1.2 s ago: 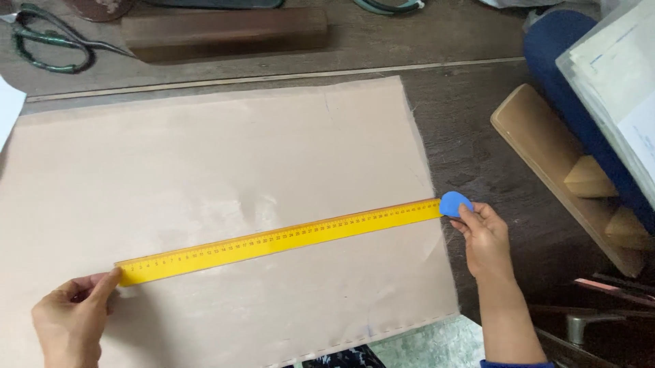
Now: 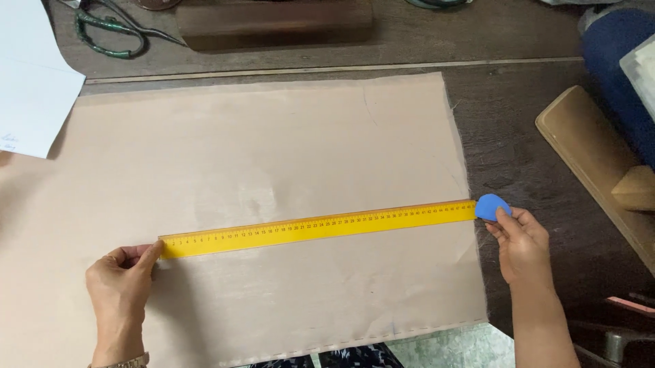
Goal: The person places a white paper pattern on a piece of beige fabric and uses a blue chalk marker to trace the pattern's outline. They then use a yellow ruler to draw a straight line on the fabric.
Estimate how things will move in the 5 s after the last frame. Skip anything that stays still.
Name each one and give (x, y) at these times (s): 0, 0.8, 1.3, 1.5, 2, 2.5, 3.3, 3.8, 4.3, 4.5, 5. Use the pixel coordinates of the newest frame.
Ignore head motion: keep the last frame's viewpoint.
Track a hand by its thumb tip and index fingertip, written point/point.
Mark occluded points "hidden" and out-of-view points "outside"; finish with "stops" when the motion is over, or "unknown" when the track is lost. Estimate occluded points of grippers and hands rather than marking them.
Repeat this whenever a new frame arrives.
blue tailor's chalk: (492, 208) (492, 207) (492, 207) (492, 208) (492, 208) (492, 208) (491, 208) (492, 208) (491, 207) (492, 207) (333, 187)
left hand: (158, 243)/(157, 254) (159, 242)/(156, 254) (159, 240)/(156, 252) (159, 240)/(156, 253) (158, 242)/(155, 253) (158, 242)/(155, 255) (158, 242)/(155, 254) (158, 242)/(156, 253) (160, 240)/(156, 253) (160, 241)/(156, 253) (235, 276)/(223, 246)
right hand: (501, 210)/(501, 211) (500, 210)/(501, 212) (500, 210)/(500, 211) (500, 210)/(499, 211) (501, 211)/(500, 211) (501, 211)/(503, 214) (500, 210)/(501, 211) (499, 210)/(501, 212) (500, 210)/(500, 211) (500, 210)/(501, 213) (340, 190)/(348, 183)

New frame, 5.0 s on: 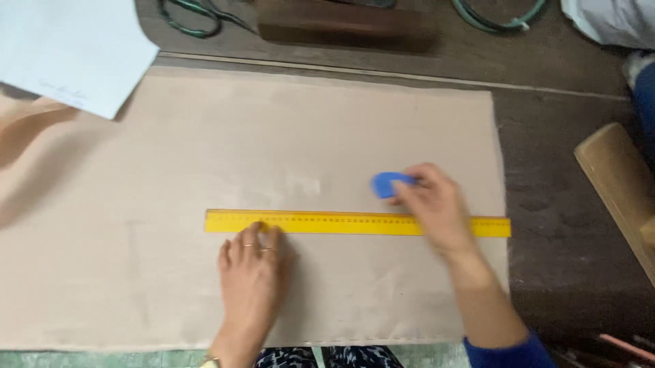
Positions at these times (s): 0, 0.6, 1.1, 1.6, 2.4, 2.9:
blue tailor's chalk: (390, 184) (198, 204) (189, 205) (257, 206) (376, 203) (362, 207)
yellow ruler: (357, 224) (353, 228) (343, 230) (349, 225) (357, 222) (357, 224)
left hand: (279, 258)/(272, 227) (277, 253)/(275, 237) (280, 258)/(281, 243) (292, 265)/(287, 229) (325, 252)/(331, 226) (397, 251)/(381, 230)
right hand: (398, 188)/(405, 182) (206, 203)/(204, 200) (196, 206)/(192, 201) (264, 208)/(265, 205) (379, 205)/(382, 204) (367, 208)/(370, 212)

